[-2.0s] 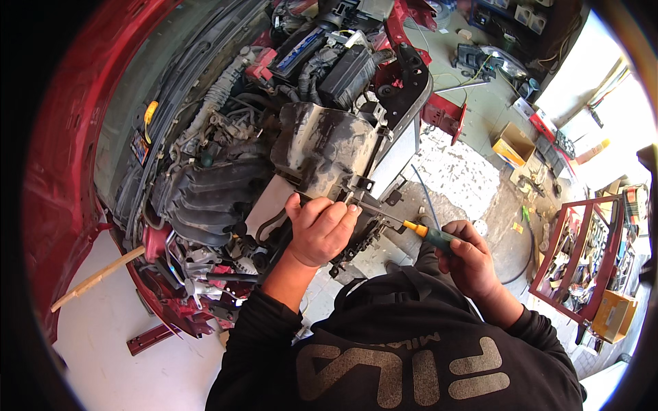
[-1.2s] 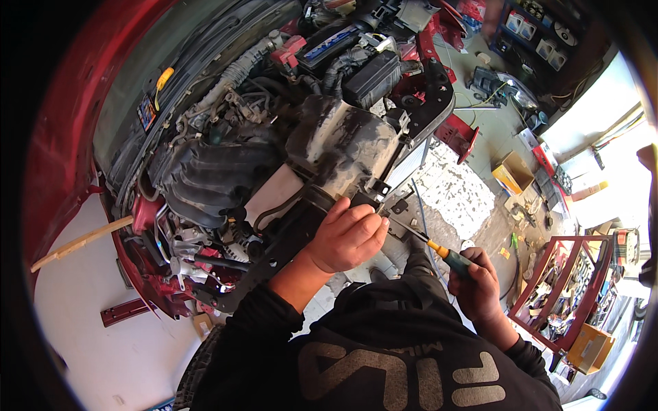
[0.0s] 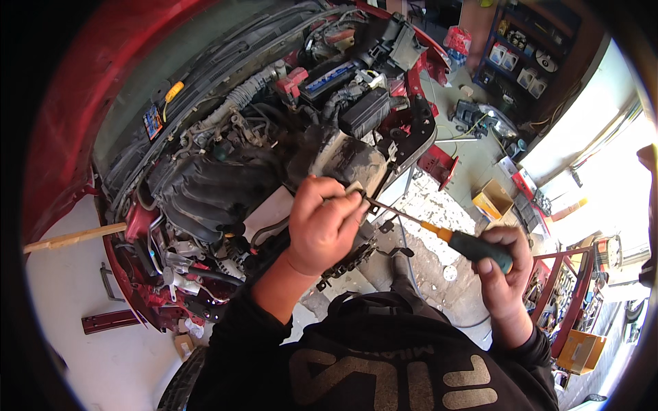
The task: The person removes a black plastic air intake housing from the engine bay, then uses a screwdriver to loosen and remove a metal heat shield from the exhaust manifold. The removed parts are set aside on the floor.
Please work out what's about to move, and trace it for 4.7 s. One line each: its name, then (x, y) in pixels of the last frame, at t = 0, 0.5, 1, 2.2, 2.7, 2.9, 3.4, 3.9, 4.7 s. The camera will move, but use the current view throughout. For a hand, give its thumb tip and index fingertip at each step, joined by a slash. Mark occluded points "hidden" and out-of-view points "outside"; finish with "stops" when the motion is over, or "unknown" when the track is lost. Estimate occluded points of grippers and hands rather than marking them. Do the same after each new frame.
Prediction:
green and yellow screwdriver: (445, 235) (381, 104) (356, 69) (493, 195) (502, 209) (496, 207) (506, 239) hidden hidden
small dark fastener: (363, 195) (321, 135) (308, 130) hidden hidden hidden hidden hidden hidden
left hand: (361, 204)/(357, 197) (321, 137)/(316, 133) (320, 131)/(316, 126) (334, 56)/(335, 47) (331, 72)/(335, 63) (331, 73)/(333, 60) (328, 81)/(334, 56) (404, 327)/(425, 316) (394, 315)/(389, 319)
right hand: (478, 263)/(485, 238) (387, 50)/(427, 56) outside/(381, 17) (531, 178)/(527, 189) (536, 201)/(530, 212) (530, 197)/(525, 208) (506, 230)/(514, 234) (441, 309)/(448, 301) (466, 229)/(463, 221)

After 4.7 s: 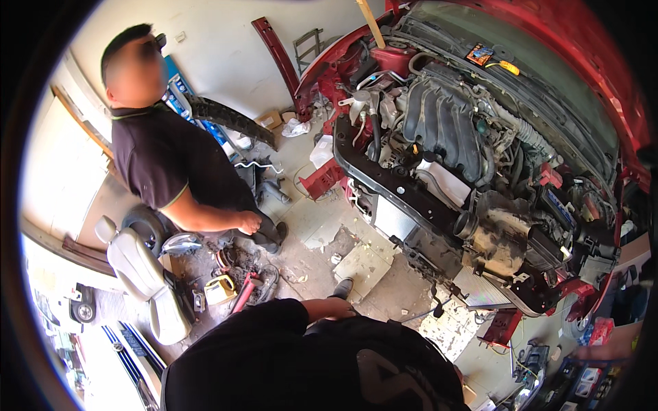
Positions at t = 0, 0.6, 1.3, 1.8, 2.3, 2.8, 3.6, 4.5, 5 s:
green and yellow screwdriver: hidden hidden hidden hidden (453, 370) (452, 356) (475, 264) stops
left hand: (351, 317)/(345, 313) (408, 182)/(411, 170) (487, 61)/(481, 49) (508, 121)/(512, 113) (451, 234)/(475, 205) (452, 240)/(461, 215) (466, 248)/(463, 244) stops
right hand: (438, 372)/(445, 368) (424, 359)/(428, 359) (342, 376)/(346, 379) (382, 365)/(390, 373) (447, 365)/(456, 363) (446, 348)/(456, 346) (471, 259)/(476, 249) stops

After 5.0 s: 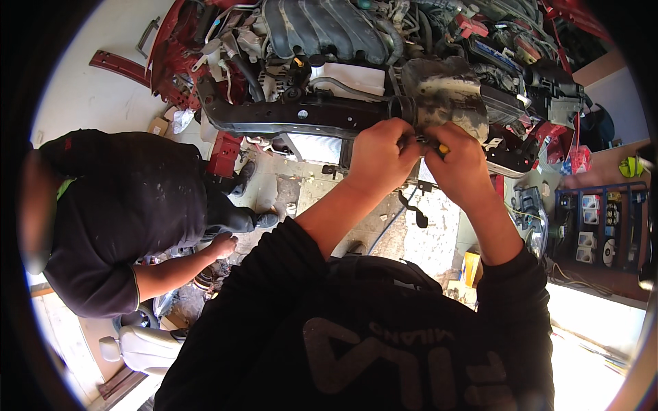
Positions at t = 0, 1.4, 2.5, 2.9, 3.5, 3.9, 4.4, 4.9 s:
green and yellow screwdriver: (441, 149) (424, 292) (430, 248) (441, 246) hidden hidden hidden hidden
left hand: (412, 139)/(407, 137) (413, 287)/(408, 274) (419, 145)/(428, 133) (426, 149)/(436, 140) (423, 147)/(436, 138) (420, 144)/(435, 130) (387, 197)/(397, 179) (345, 226)/(345, 220)
right hand: (429, 149)/(427, 134) (407, 296)/(420, 285) (428, 187)/(429, 180) (437, 161)/(437, 163) (432, 147)/(438, 156) (428, 143)/(433, 158) (428, 220)/(427, 220) (410, 325)/(405, 330)

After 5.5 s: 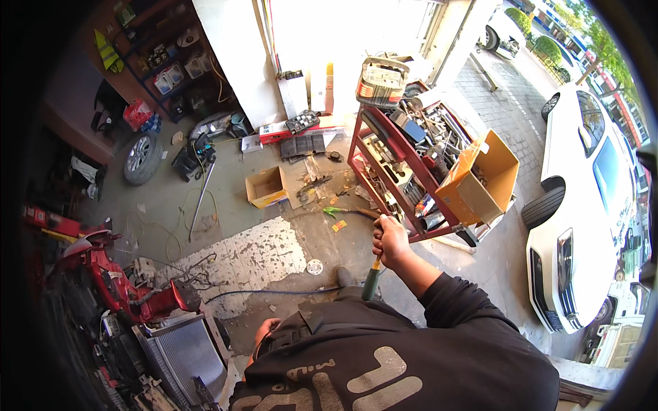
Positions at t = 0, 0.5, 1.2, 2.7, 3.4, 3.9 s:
green and yellow screwdriver: (375, 269) (325, 230) (242, 224) (232, 297) (176, 279) (178, 285)
left hand: (281, 327)/(278, 325) (270, 271)/(272, 269) (222, 204)/(234, 213) (207, 321)/(214, 306) (245, 370)/(252, 358) (221, 339)/(228, 327)
right hand: (379, 219)/(376, 227) (326, 240)/(323, 232) (452, 152)/(454, 154) (253, 275)/(243, 272) (184, 279)/(185, 268) (182, 285)/(181, 275)

